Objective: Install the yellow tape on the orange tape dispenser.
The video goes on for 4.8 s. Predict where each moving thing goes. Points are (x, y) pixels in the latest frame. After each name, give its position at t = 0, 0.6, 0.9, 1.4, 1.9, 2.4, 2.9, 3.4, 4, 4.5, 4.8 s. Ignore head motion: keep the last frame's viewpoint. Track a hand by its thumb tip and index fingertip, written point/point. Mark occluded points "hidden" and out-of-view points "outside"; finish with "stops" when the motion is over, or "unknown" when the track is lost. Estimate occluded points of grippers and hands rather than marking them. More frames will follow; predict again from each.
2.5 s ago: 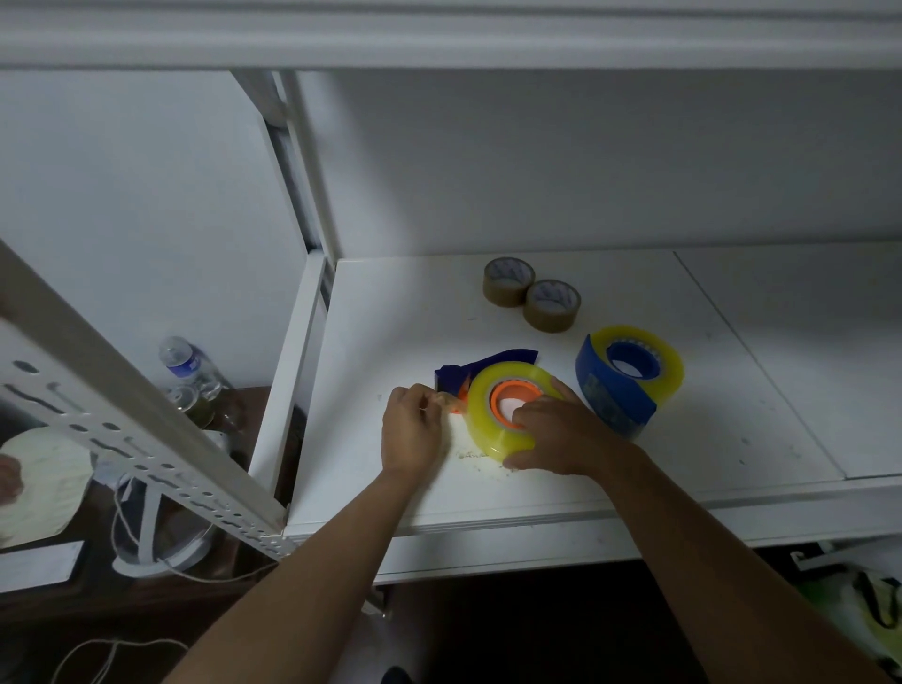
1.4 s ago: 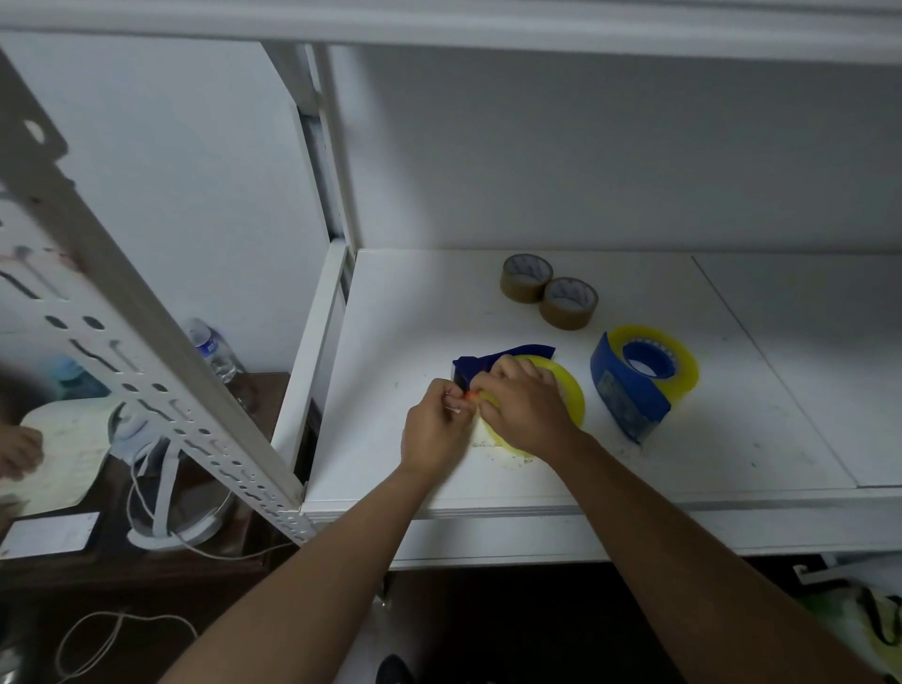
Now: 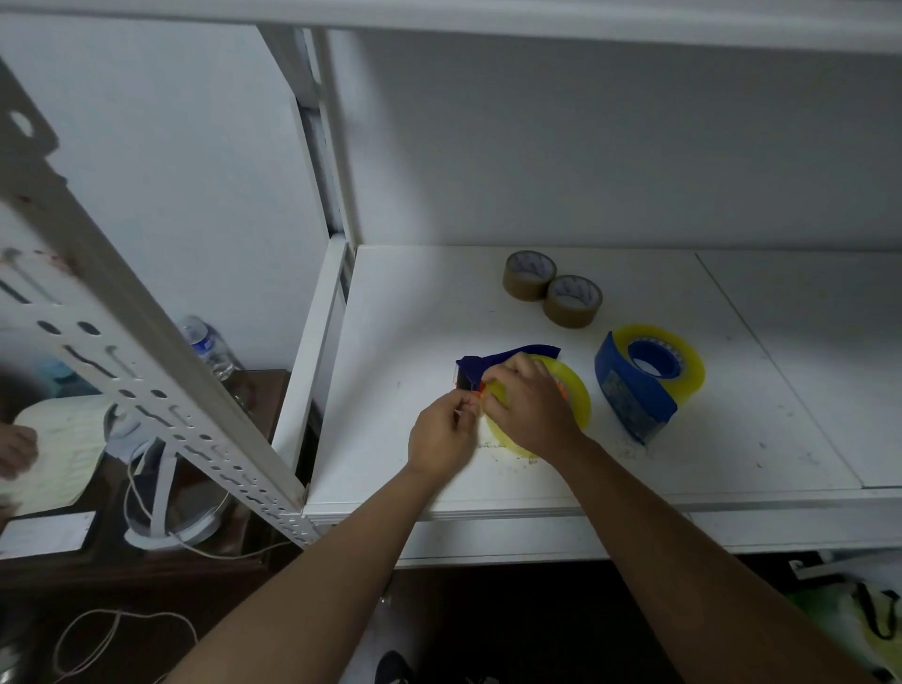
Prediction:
left hand: (470, 407)/(481, 409) (467, 399)/(463, 400) (459, 401)/(458, 403) (466, 396)/(476, 389) (464, 397)/(468, 415) (461, 391)/(470, 407) (463, 387)/(465, 400) (466, 392)/(462, 402) (456, 384)/(461, 395) (458, 384)/(463, 401) (459, 384)/(465, 391)
right hand: (489, 398)/(489, 388) (481, 389)/(488, 394) (482, 382)/(491, 385) (482, 382)/(488, 372) (493, 373)/(498, 377) (492, 377)/(500, 383) (489, 379)/(498, 384) (489, 382)/(502, 389) (490, 380)/(503, 390) (472, 395)/(493, 368) (474, 386)/(495, 322)

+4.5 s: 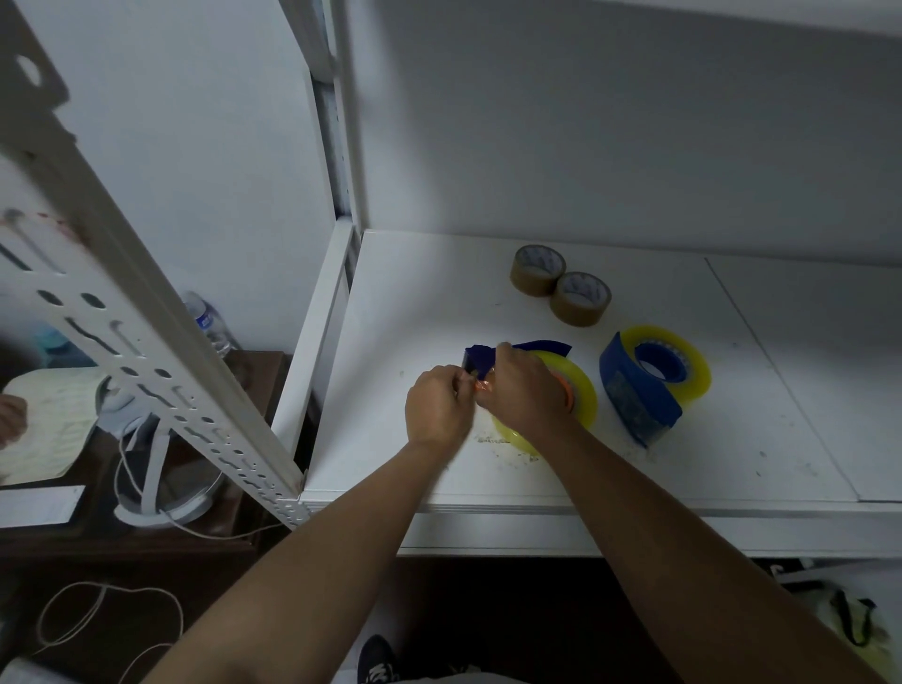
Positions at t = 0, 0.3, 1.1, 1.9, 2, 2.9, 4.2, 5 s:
left hand: (463, 377)/(467, 394) (464, 377)/(469, 384) (462, 371)/(465, 385) (458, 380)/(458, 398) (454, 386)/(455, 402) (473, 378)/(464, 379) (443, 371)/(440, 379) (439, 375)/(440, 382)
right hand: (476, 388)/(499, 363) (479, 380)/(504, 316) (478, 375)/(496, 336) (472, 370)/(497, 338) (474, 371)/(496, 332) (552, 398)/(572, 349) (555, 383)/(533, 347) (532, 393)/(526, 358)

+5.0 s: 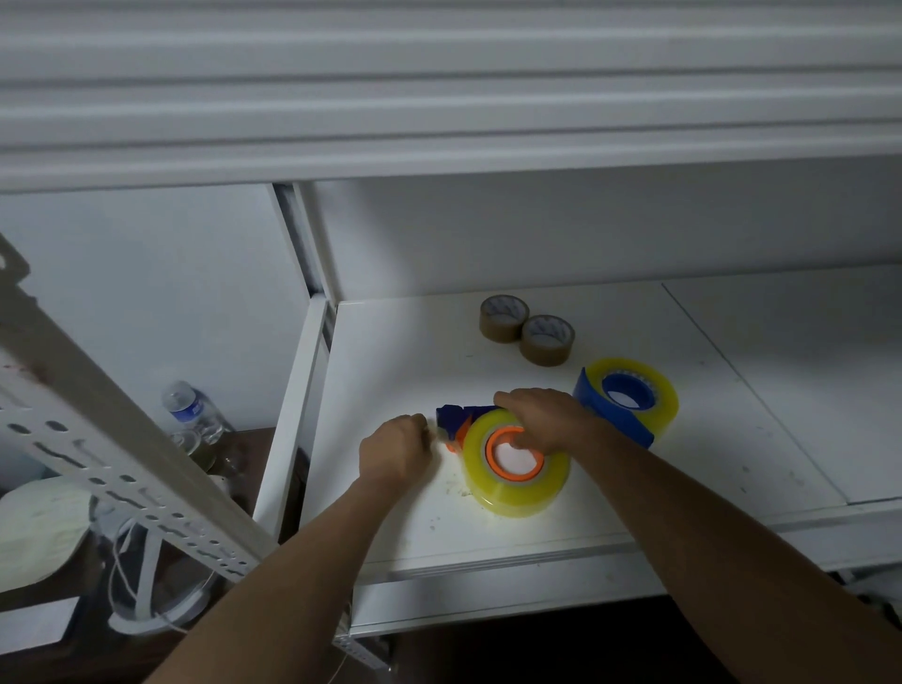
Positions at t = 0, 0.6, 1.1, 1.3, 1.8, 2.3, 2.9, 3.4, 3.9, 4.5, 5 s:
orange and navy tape dispenser: (459, 424) (453, 425) (447, 442) (447, 441) (447, 443) (450, 443) stops
left hand: (416, 434)/(418, 441) (427, 434)/(421, 449) (430, 447)/(420, 465) (430, 452)/(413, 470) (433, 455)/(416, 467) (422, 452)/(412, 460) (438, 464)/(426, 431) (462, 456)/(460, 420) (440, 449)/(417, 451) (388, 457)/(381, 459) (386, 437)/(374, 439)
right hand: (508, 440)/(499, 406) (446, 445)/(461, 411) (446, 457)/(450, 427) (448, 457)/(452, 431) (447, 456)/(455, 429) (461, 486)/(452, 420) (508, 521)/(507, 455) (511, 510)/(512, 477) (493, 510)/(503, 473) (497, 506)/(505, 473) (501, 508)/(507, 476)

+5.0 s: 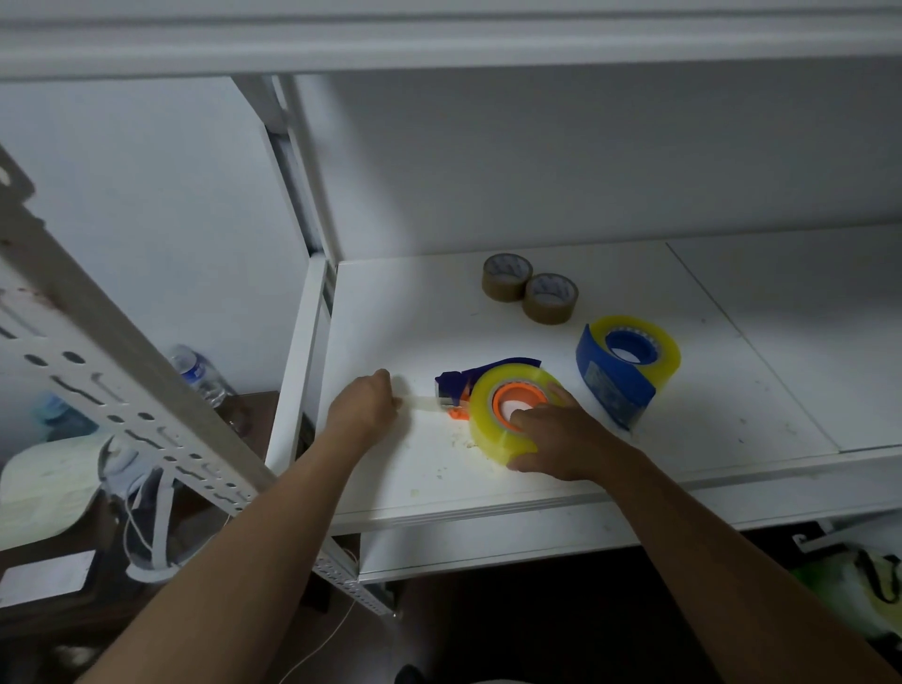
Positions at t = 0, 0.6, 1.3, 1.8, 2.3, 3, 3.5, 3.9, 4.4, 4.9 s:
orange and navy tape dispenser: (458, 391) (462, 388) (468, 417) stops
left hand: (392, 392)/(380, 394) (382, 392)/(394, 393) (403, 387)/(414, 394) (411, 405)/(412, 418) (407, 398)/(420, 410) (433, 447)/(437, 446) (440, 453)/(437, 453) (437, 437)/(428, 442) (445, 444)/(427, 448) (436, 440)/(423, 450)
right hand: (507, 457)/(511, 428) (504, 457)/(507, 421) (545, 451)/(510, 412) (476, 374)/(510, 372) (471, 385)/(487, 364) (483, 439)/(478, 424) (483, 437)/(478, 438) (481, 435)/(478, 432) (487, 435)/(478, 418) (487, 435)/(482, 435)

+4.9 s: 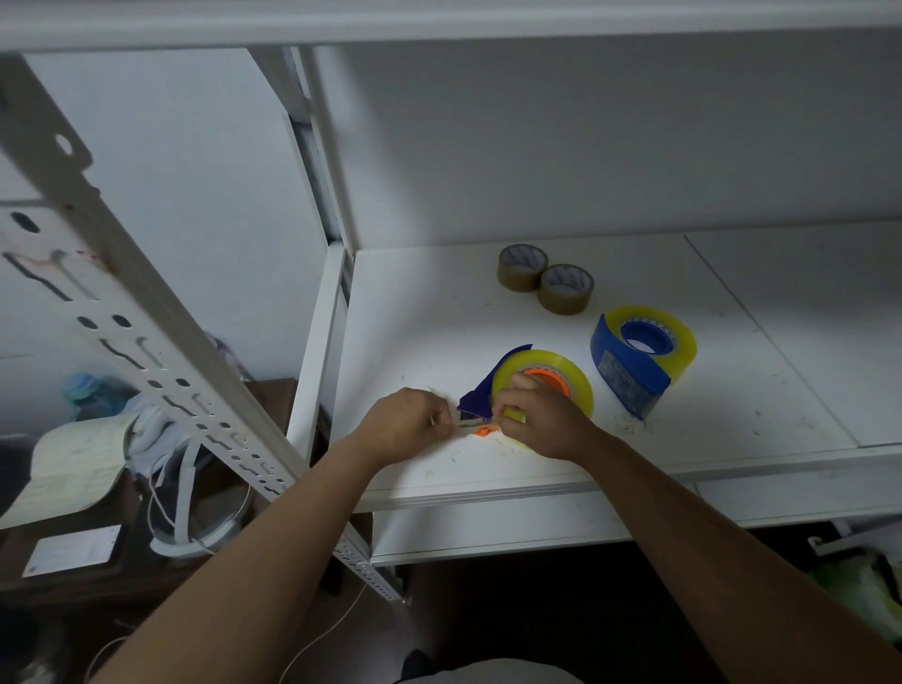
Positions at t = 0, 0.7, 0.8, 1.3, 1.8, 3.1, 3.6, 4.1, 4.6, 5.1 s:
yellow tape roll: (543, 398) (542, 397) (542, 398) (542, 395) (541, 399) (526, 397) (527, 397) (525, 397) (538, 388) (537, 378)
orange and navy tape dispenser: (479, 403) (479, 404) (479, 404) (478, 403) (479, 403) (478, 424) (477, 424) (477, 423) (491, 406) (514, 387)
left hand: (451, 423)/(438, 433) (431, 394)/(447, 400) (428, 381)/(435, 391) (437, 388)/(442, 393) (446, 379)/(450, 387) (457, 382)/(471, 379) (457, 395)/(465, 405) (471, 372)/(478, 399) (456, 405)/(473, 398) (502, 373)/(492, 376)
right hand: (501, 420)/(496, 420) (500, 420)/(497, 422) (501, 420)/(498, 422) (498, 421)/(495, 396) (487, 349)/(501, 340) (492, 381)/(467, 365) (499, 392)/(510, 392) (498, 388)/(509, 394) (486, 361)/(514, 351) (518, 351)/(538, 350)

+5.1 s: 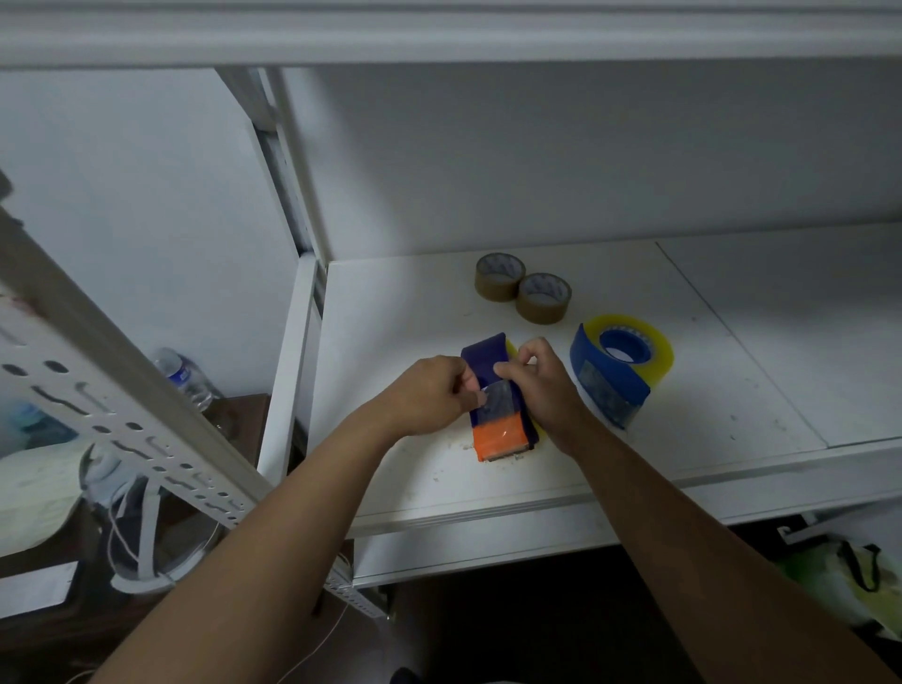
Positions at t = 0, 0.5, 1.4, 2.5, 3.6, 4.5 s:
yellow tape roll: (519, 394) (530, 393) (534, 394) (528, 392) (480, 403) (476, 404)
orange and navy tape dispenser: (496, 403) (509, 404) (512, 405) (505, 402) (445, 443) (456, 451)
left hand: (484, 391)/(474, 394) (489, 394)/(492, 386) (500, 395)/(505, 390) (503, 386)/(494, 375) (445, 370)/(440, 371) (428, 380)/(418, 411)
right hand: (499, 366)/(519, 364) (511, 370)/(527, 371) (512, 370)/(526, 373) (506, 369)/(519, 375) (518, 380)/(531, 369) (502, 391)/(505, 389)

